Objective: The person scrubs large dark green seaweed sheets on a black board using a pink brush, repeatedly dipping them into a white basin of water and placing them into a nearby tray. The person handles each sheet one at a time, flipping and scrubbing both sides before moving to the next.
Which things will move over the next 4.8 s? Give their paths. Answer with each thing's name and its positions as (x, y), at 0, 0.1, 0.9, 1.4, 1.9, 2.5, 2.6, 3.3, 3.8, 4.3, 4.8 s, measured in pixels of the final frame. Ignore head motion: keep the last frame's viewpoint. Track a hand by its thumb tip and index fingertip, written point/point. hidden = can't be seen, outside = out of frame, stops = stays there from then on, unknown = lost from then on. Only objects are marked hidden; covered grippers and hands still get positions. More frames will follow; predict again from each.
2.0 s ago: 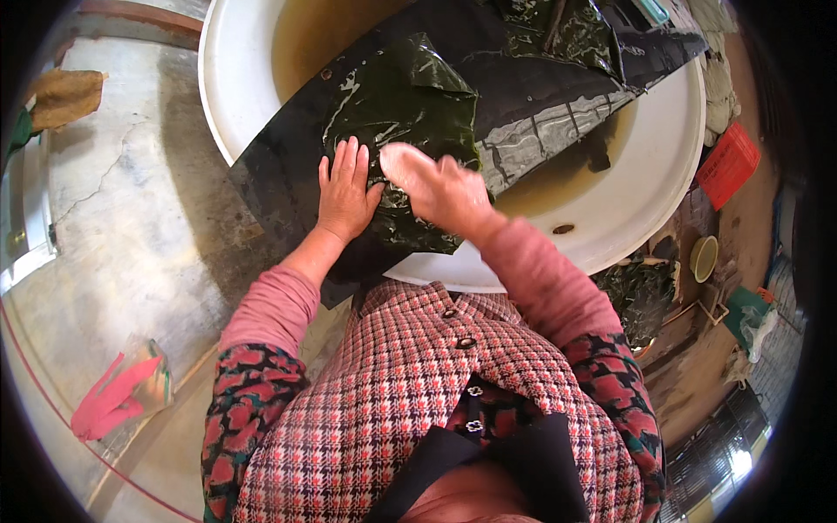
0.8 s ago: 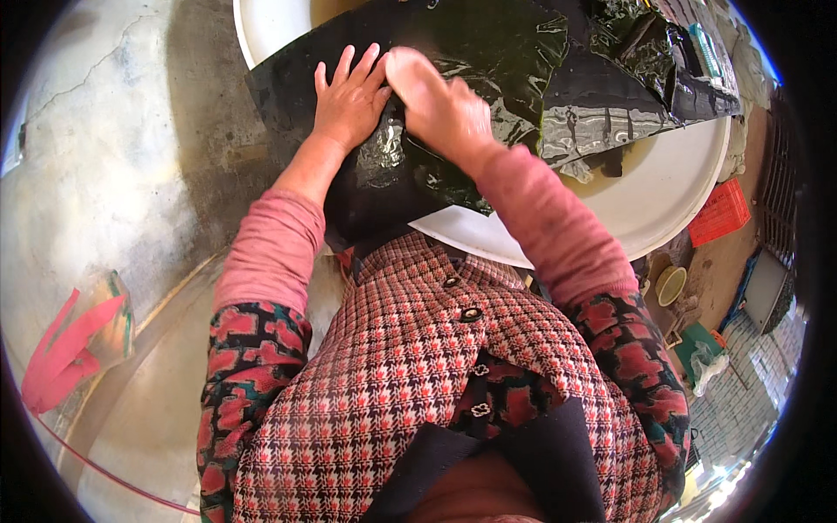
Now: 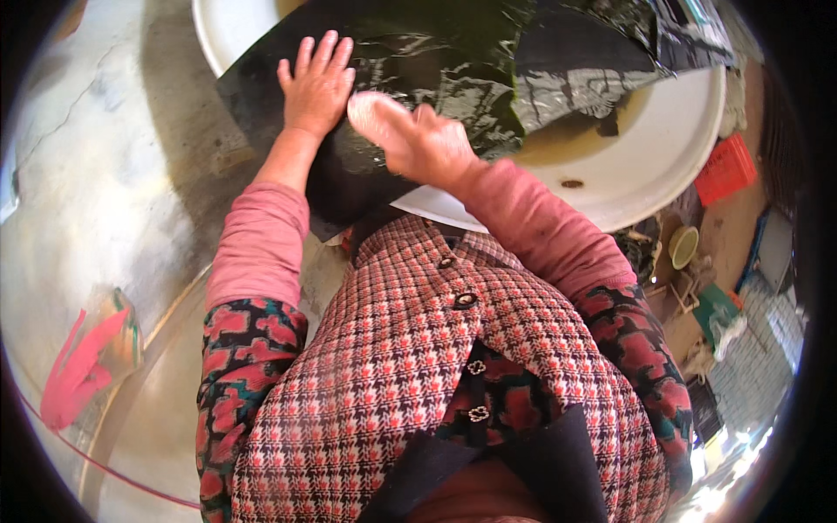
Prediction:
pink scrub brush: (381, 120) (423, 145) (613, 178) (622, 173) (625, 181) (626, 163) (627, 162) (623, 167) (627, 168) (481, 94) (544, 17)
large dark green seaweed sheet: (434, 81) (435, 81) (458, 58) (606, 84) (533, 104) (615, 128) (690, 155) hidden hidden hidden hidden
squarish thick-edged seaweed piece: (625, 7) (625, 7) (625, 7) (625, 7) (625, 7) (625, 7) (625, 7) (637, 12) (482, 38) (438, 65) (460, 67)
left hand: (349, 71)/(349, 40) (347, 71)/(346, 40) (410, 71)/(355, 58) (585, 114)/(584, 105) (478, 140)/(476, 136) (618, 105)/(622, 88) (689, 143)/(698, 129) (650, 71)/(664, 53) (473, 105)/(467, 78) (441, 121)/(445, 87) (449, 126)/(454, 88)
right hand: (396, 151)/(381, 106) (441, 179)/(433, 139) (596, 187)/(626, 172) (603, 180)/(637, 175) (610, 192)/(641, 183) (607, 172)/(634, 169) (606, 170)/(634, 169) (603, 172)/(634, 172) (609, 176)/(637, 173) (475, 125)/(493, 82) (529, 35)/(549, 10)

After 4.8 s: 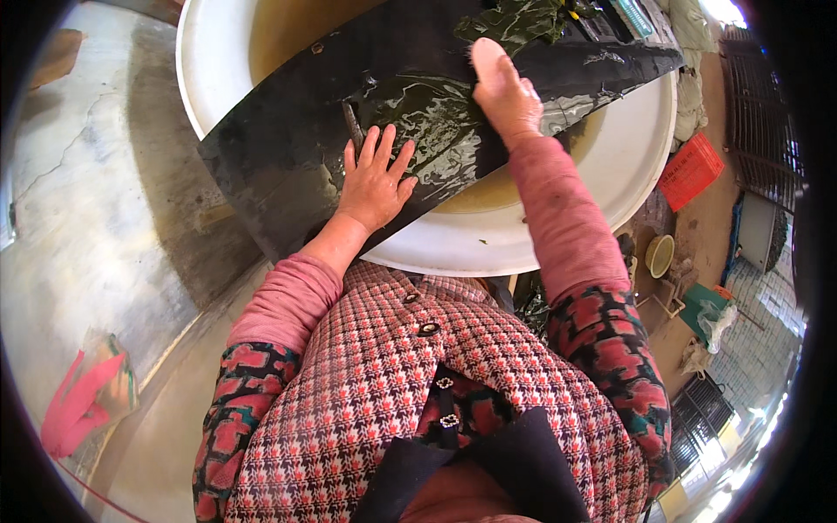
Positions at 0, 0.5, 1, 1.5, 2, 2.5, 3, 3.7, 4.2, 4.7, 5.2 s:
pink scrub brush: (490, 65) (502, 84) (499, 114) (551, 177) (532, 168) (433, 118) (486, 107) (402, 133) (398, 126) (400, 123) (461, 89)
squarish thick-edged seaweed piece: (416, 124) (421, 126) (423, 134) (430, 132) (405, 132) (408, 129) (406, 130) (393, 123) (380, 108) (384, 106) hidden
left hand: (409, 180)/(411, 144) (412, 182)/(413, 148) (408, 180)/(415, 148) (390, 121)/(402, 88) (399, 135)/(401, 104) (400, 141)/(384, 106) (403, 142)/(386, 105) (390, 184)/(354, 132) (399, 183)/(367, 137) (399, 185)/(366, 137) unknown
right hand: (478, 85)/(495, 57) (496, 106)/(510, 79) (507, 141)/(508, 103) (535, 191)/(562, 175) (515, 186)/(545, 166) (432, 146)/(440, 108) (476, 131)/(488, 92) (407, 173)/(413, 130) (402, 156)/(400, 114) (406, 153)/(407, 108) (456, 111)/(468, 76)

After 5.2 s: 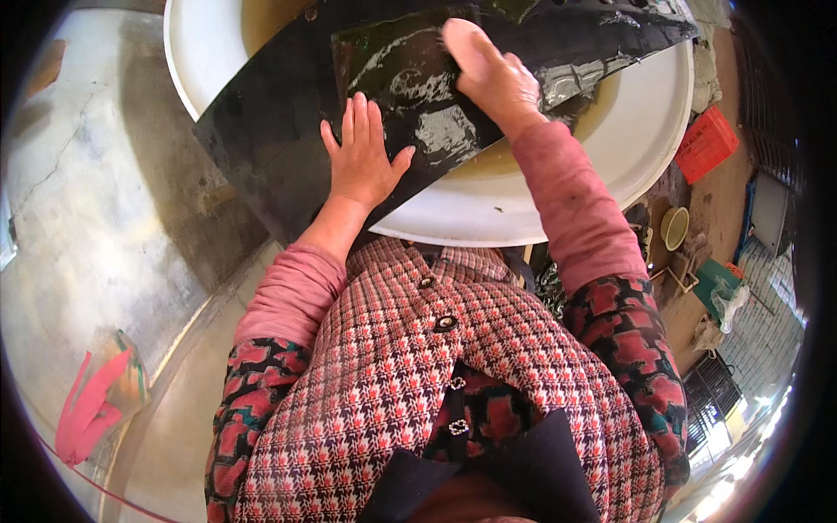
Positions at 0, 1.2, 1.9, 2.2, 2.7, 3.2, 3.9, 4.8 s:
pink scrub brush: (469, 50) (549, 173) (554, 173) (555, 170) (374, 58) (381, 89) (385, 124) (589, 170)
squarish thick-edged seaweed piece: hidden (400, 115) (405, 80) (394, 94) (394, 75) (402, 83) (404, 91) (554, 133)
right hand: (465, 73)/(476, 36) (539, 189)/(564, 169) (541, 189)/(565, 170) (540, 183)/(565, 159) (379, 87)/(384, 50) (392, 118)/(390, 76) (396, 157)/(394, 118) (573, 180)/(605, 171)

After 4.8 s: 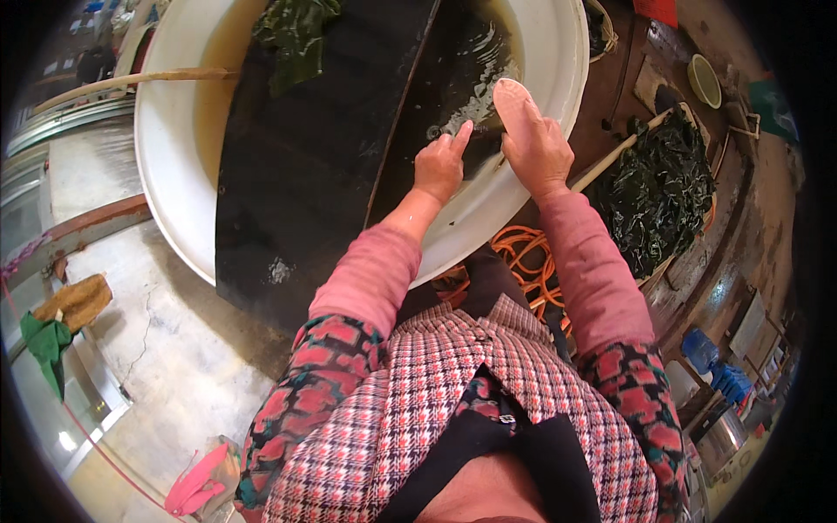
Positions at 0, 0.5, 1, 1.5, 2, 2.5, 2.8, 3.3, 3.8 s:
pink scrub brush: (517, 112) (515, 118) (511, 105) (515, 110) (520, 107) (298, 185) (371, 65) (348, 143) (348, 158)
squarish thick-edged seaweed piece: (458, 111) (429, 159) (482, 37) hidden hidden hidden hidden hidden hidden
narrow green seaweed piece: (297, 52) (297, 52) (297, 52) (297, 52) (317, 127) (322, 129) (318, 143) (333, 104) (339, 93)
left hand: (452, 150)/(469, 121) (420, 199)/(418, 200) (477, 75)/(469, 79) (480, 35)/outside (338, 179)/(336, 159) (354, 209)/(330, 181) (356, 210)/(330, 183) (324, 108)/(316, 103) (339, 97)/(337, 90)
right hand: (510, 137)/(526, 100) (514, 142)/(527, 105) (501, 134)/(518, 102) (506, 133)/(524, 97) (515, 131)/(530, 98) (322, 200)/(301, 172) (386, 88)/(376, 56) (339, 141)/(361, 128) (339, 125)/(353, 105)

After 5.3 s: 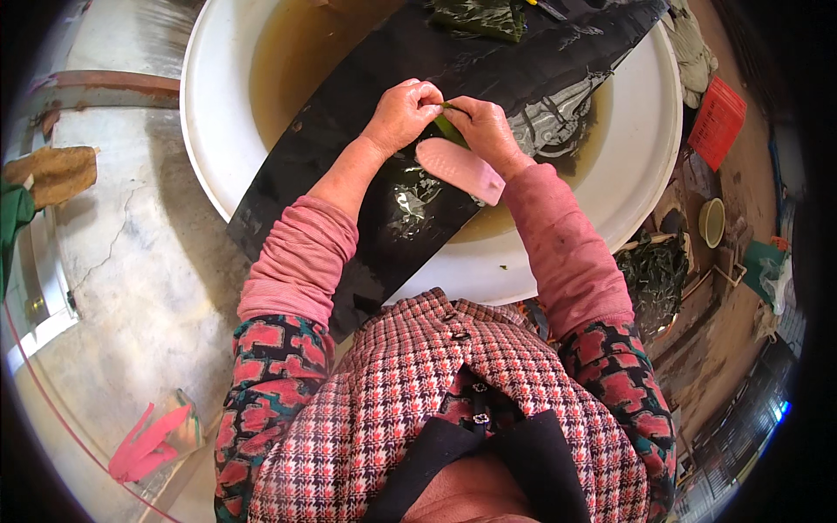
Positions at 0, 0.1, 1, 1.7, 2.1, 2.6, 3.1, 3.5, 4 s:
pink scrub brush: (459, 171) (459, 171) (459, 171) (459, 171) (451, 175) (446, 159) (460, 165) (504, 97) (518, 96)
narrow green seaweed piece: (446, 123) (446, 126) (447, 126) (437, 138) (436, 137) (432, 140) (445, 138) (449, 144) (451, 146)
left hand: (437, 110)/(437, 104) (434, 109)/(434, 103) (421, 104)/(423, 100) (244, 234)/(241, 227) (366, 168)/(356, 151) (378, 160)/(370, 162) (412, 196)/(400, 165) (439, 208)/(417, 167) (438, 208)/(417, 167)
right hand: (447, 112)/(444, 107) (445, 111)/(444, 106) (454, 98)/(445, 103) (482, 107)/(494, 92) (425, 172)/(439, 149) (425, 171)/(439, 131) (449, 188)/(467, 136) (483, 98)/(489, 80) (508, 107)/(538, 84)

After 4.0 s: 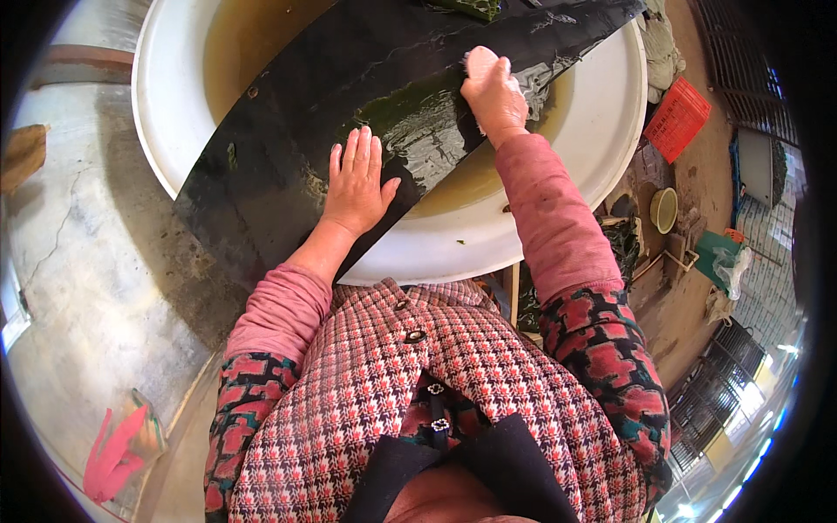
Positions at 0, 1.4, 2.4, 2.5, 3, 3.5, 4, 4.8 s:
pink scrub brush: (483, 73) (345, 121) (574, 186) (564, 186) (572, 199) (595, 211) (582, 200) (563, 185)
narrow green seaweed piece: (412, 118) (393, 109) (400, 108) (444, 120) (438, 162) (517, 128) hidden hidden
crinkled green seaweed piece: (464, 8) (464, 8) (464, 8) (464, 8) (464, 8) (464, 8) (464, 8) (425, 121)
left hand: (394, 182)/(375, 138) (362, 189)/(342, 153) (381, 146)/(371, 137) (435, 167)/(431, 157) (397, 176)/(394, 171) (501, 132)/(494, 136) (629, 228)/(661, 203) (398, 163)/(414, 153)
right hand: (471, 83)/(505, 63) (344, 134)/(363, 92) (560, 177)/(583, 171) (544, 181)/(575, 174) (537, 198)/(583, 189) (552, 198)/(581, 191) (545, 185)/(572, 178) (539, 182)/(574, 177)

